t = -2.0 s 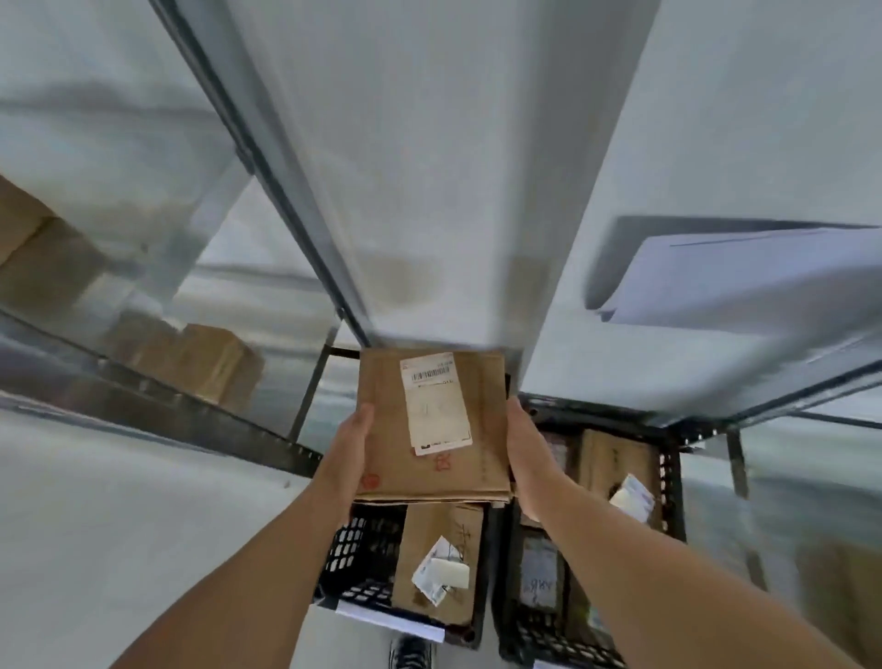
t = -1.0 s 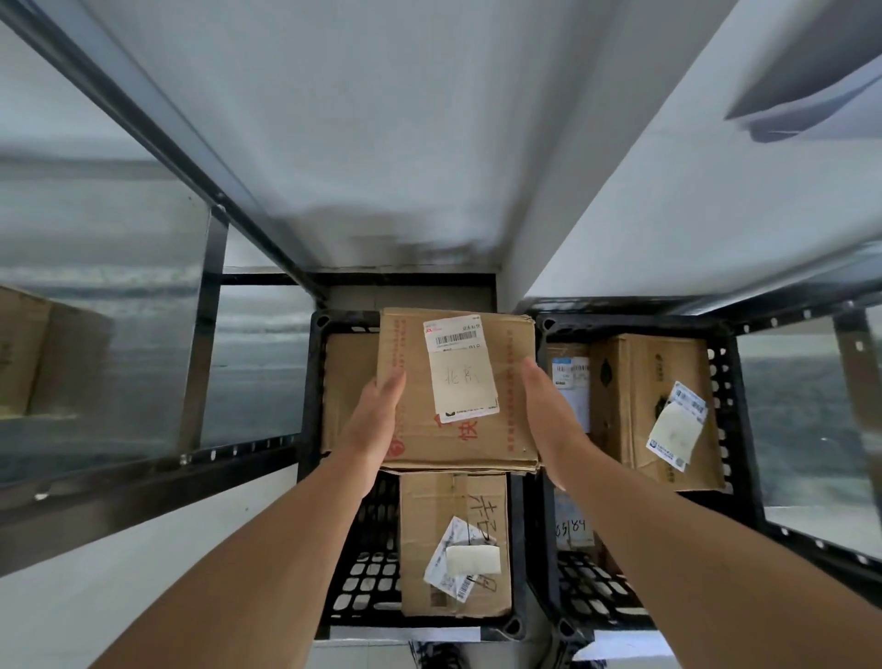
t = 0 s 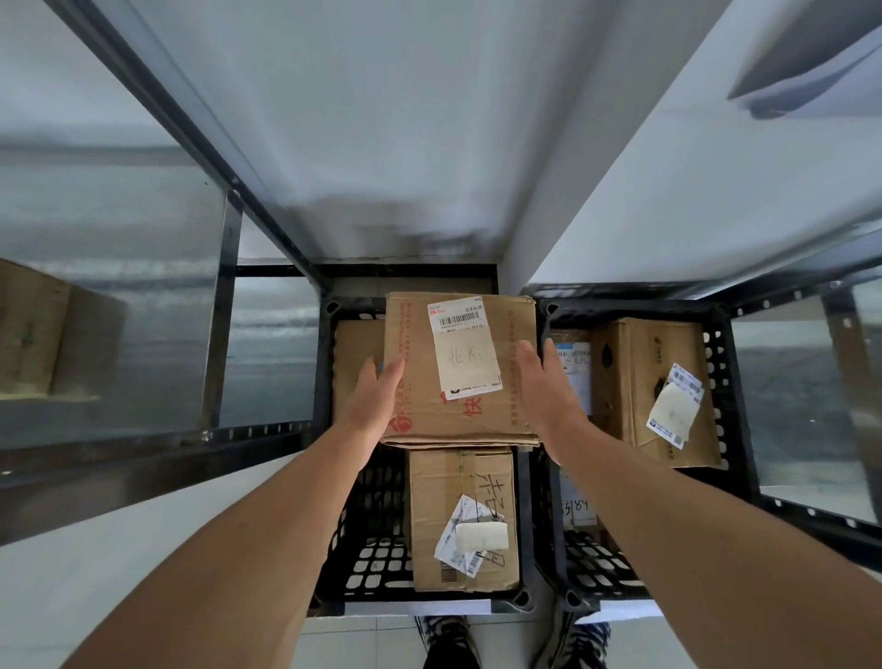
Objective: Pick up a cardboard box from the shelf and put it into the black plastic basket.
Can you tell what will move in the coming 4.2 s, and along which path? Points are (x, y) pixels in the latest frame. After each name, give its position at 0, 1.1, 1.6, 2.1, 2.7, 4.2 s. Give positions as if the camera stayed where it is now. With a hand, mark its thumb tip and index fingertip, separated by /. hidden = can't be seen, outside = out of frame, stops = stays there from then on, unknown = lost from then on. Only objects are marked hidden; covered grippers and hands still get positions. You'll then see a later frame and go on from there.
brown cardboard box with red print: (460, 370) (445, 358) stops

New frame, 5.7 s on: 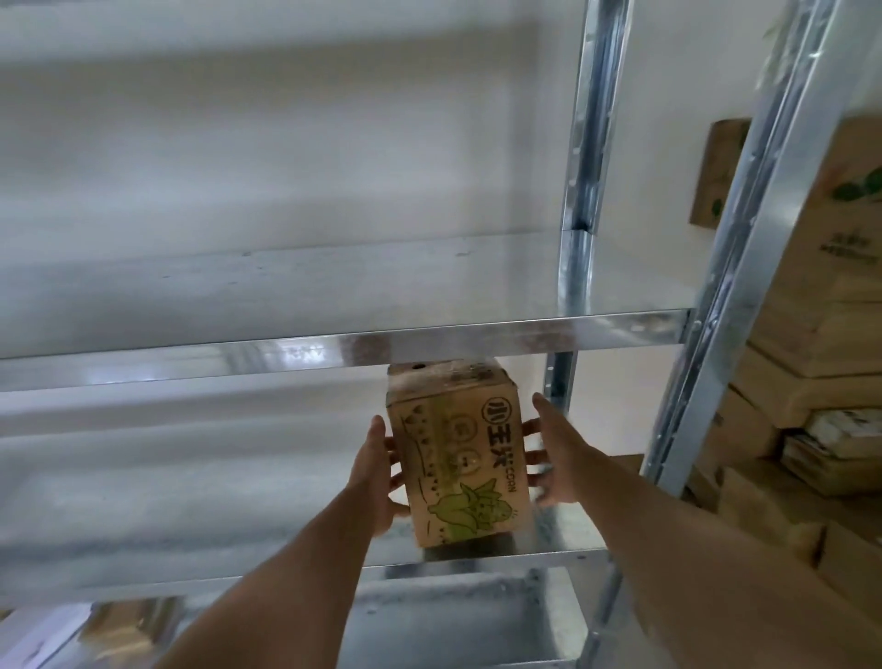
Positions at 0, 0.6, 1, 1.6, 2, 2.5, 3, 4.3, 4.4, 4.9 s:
corn-print cardboard box labeled 7786: (459, 455) (443, 456) (394, 453) (147, 520) outside outside outside outside outside outside
left hand: (376, 420)/(415, 444) (350, 416)/(388, 434) (293, 433)/(344, 445) outside/(40, 541) outside outside outside outside outside outside
right hand: (533, 401)/(510, 440) (525, 395)/(493, 436) (470, 396)/(440, 436) (191, 442)/(170, 487) outside outside outside outside outside outside

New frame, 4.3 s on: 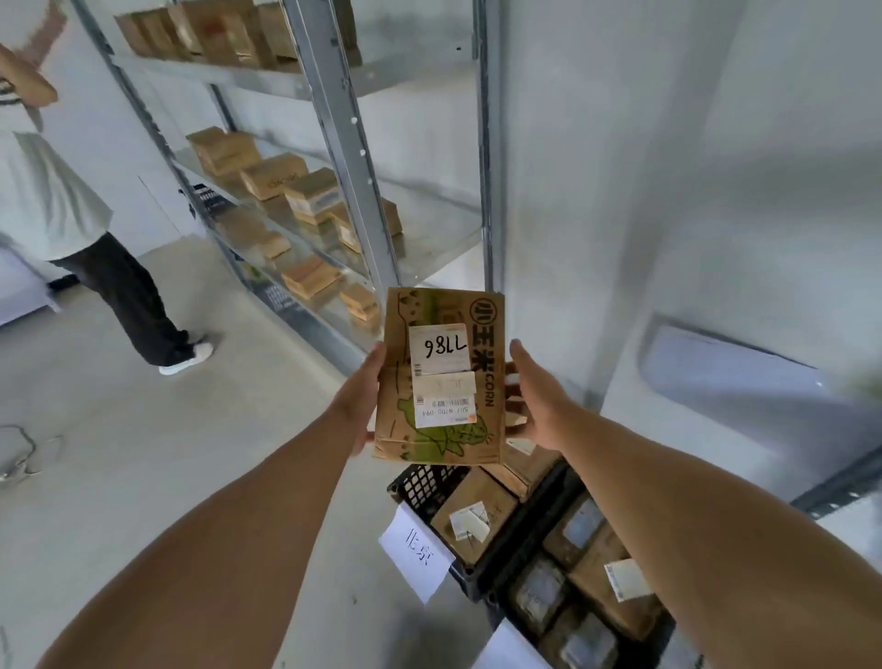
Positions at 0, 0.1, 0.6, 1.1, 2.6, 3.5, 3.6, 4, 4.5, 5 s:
corn-print cardboard box labeled 7786: (441, 375) (452, 370) (503, 377) (487, 461) (468, 545) (423, 488) (430, 491) (443, 495) (448, 505) (451, 503)
left hand: (380, 341)/(411, 360) (395, 325)/(420, 345) (439, 294)/(458, 320) (444, 364)/(451, 387) (464, 456)/(465, 475) (428, 418)/(435, 435) (434, 418)/(440, 436) (441, 422)/(446, 438) (439, 427)/(444, 443) (439, 430)/(446, 445)
right hand: (511, 342)/(486, 377) (513, 331)/(486, 364) (529, 333)/(499, 350) (513, 417)/(490, 422) (505, 500)/(485, 504) (462, 453)/(447, 455) (466, 457)/(450, 456) (472, 444)/(463, 455) (476, 452)/(473, 464) (477, 447)/(477, 466)

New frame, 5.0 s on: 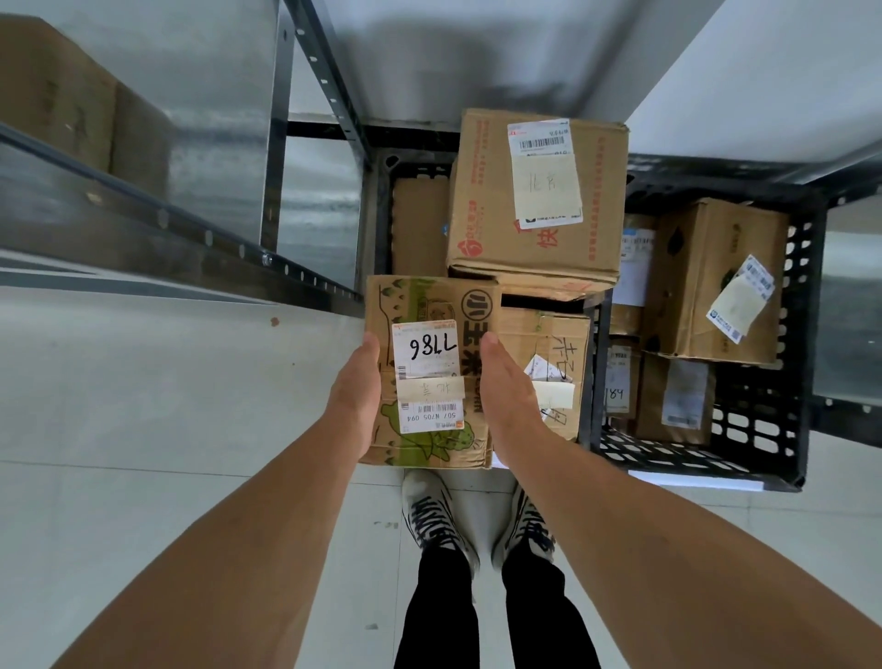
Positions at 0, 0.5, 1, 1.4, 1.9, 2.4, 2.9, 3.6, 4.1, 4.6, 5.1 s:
corn-print cardboard box labeled 7786: (430, 372) (464, 395) (531, 394) (528, 399) (543, 404) (560, 400) stops
left hand: (368, 338)/(402, 351) (414, 351)/(438, 368) (528, 344)/(515, 363) (521, 357)/(494, 359) (522, 355)/(495, 344) unknown
right hand: (487, 330)/(476, 337) (555, 356)/(513, 371) (635, 351)/(583, 367) (643, 360)/(599, 364) (676, 339)/(626, 353) unknown

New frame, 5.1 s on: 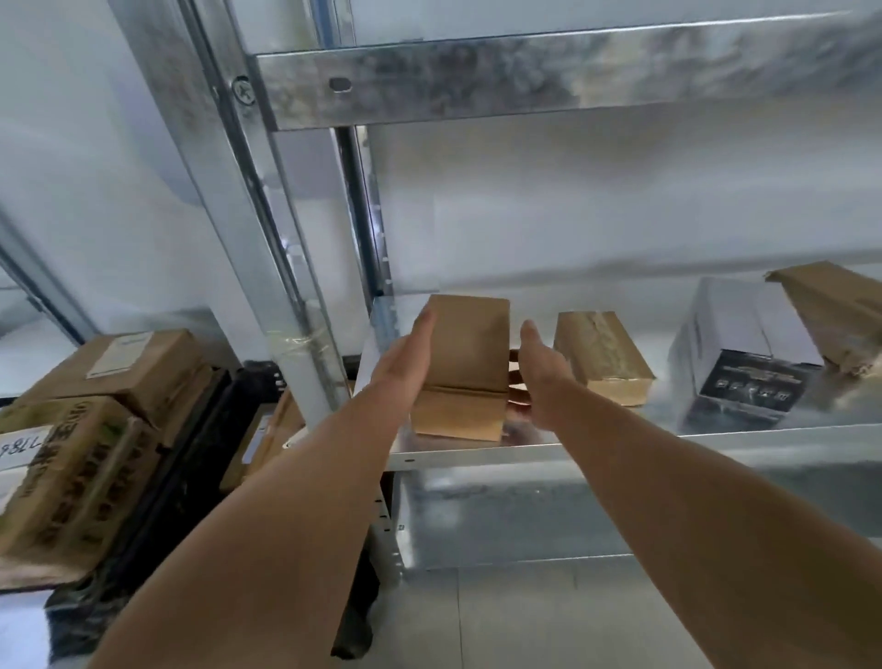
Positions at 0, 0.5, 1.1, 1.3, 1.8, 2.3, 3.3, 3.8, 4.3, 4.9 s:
small brown box with white shipping label: (463, 366) (477, 334) (485, 365) (482, 379) (466, 471) (314, 569) outside outside outside (35, 526)
left hand: (433, 293)/(422, 328) (400, 302)/(440, 322) (410, 334)/(444, 367) (410, 349)/(439, 363) (386, 443)/(417, 460) (208, 541)/(256, 567) outside outside outside outside/(25, 497)
right hand: (523, 322)/(492, 361) (558, 302)/(519, 336) (574, 318)/(526, 342) (569, 332)/(524, 360) (556, 433)/(528, 472) (397, 517)/(365, 569) outside outside outside/(7, 507) (42, 481)/(49, 500)

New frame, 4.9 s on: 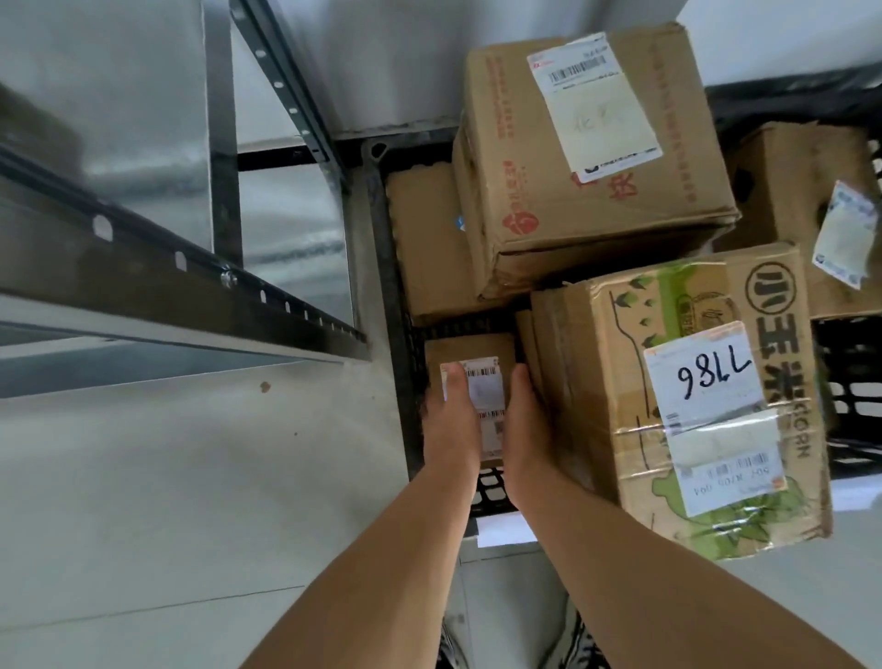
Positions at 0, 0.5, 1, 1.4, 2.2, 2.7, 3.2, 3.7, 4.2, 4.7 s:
small brown box with white shipping label: (473, 397) (467, 389) (461, 399) (464, 398) (467, 390) (452, 398) (452, 398) (452, 398) (452, 398) hidden
left hand: (453, 360)/(464, 374) (468, 339)/(453, 376) (456, 346)/(477, 371) (434, 326)/(482, 366) (431, 325)/(484, 362) (428, 341)/(473, 363) (459, 323)/(506, 350) unknown
right hand: (516, 361)/(491, 372) (473, 361)/(457, 371) (513, 356)/(497, 374) (515, 365)/(492, 373) (504, 359)/(485, 375) (512, 353)/(487, 365) (539, 340)/(494, 381) unknown

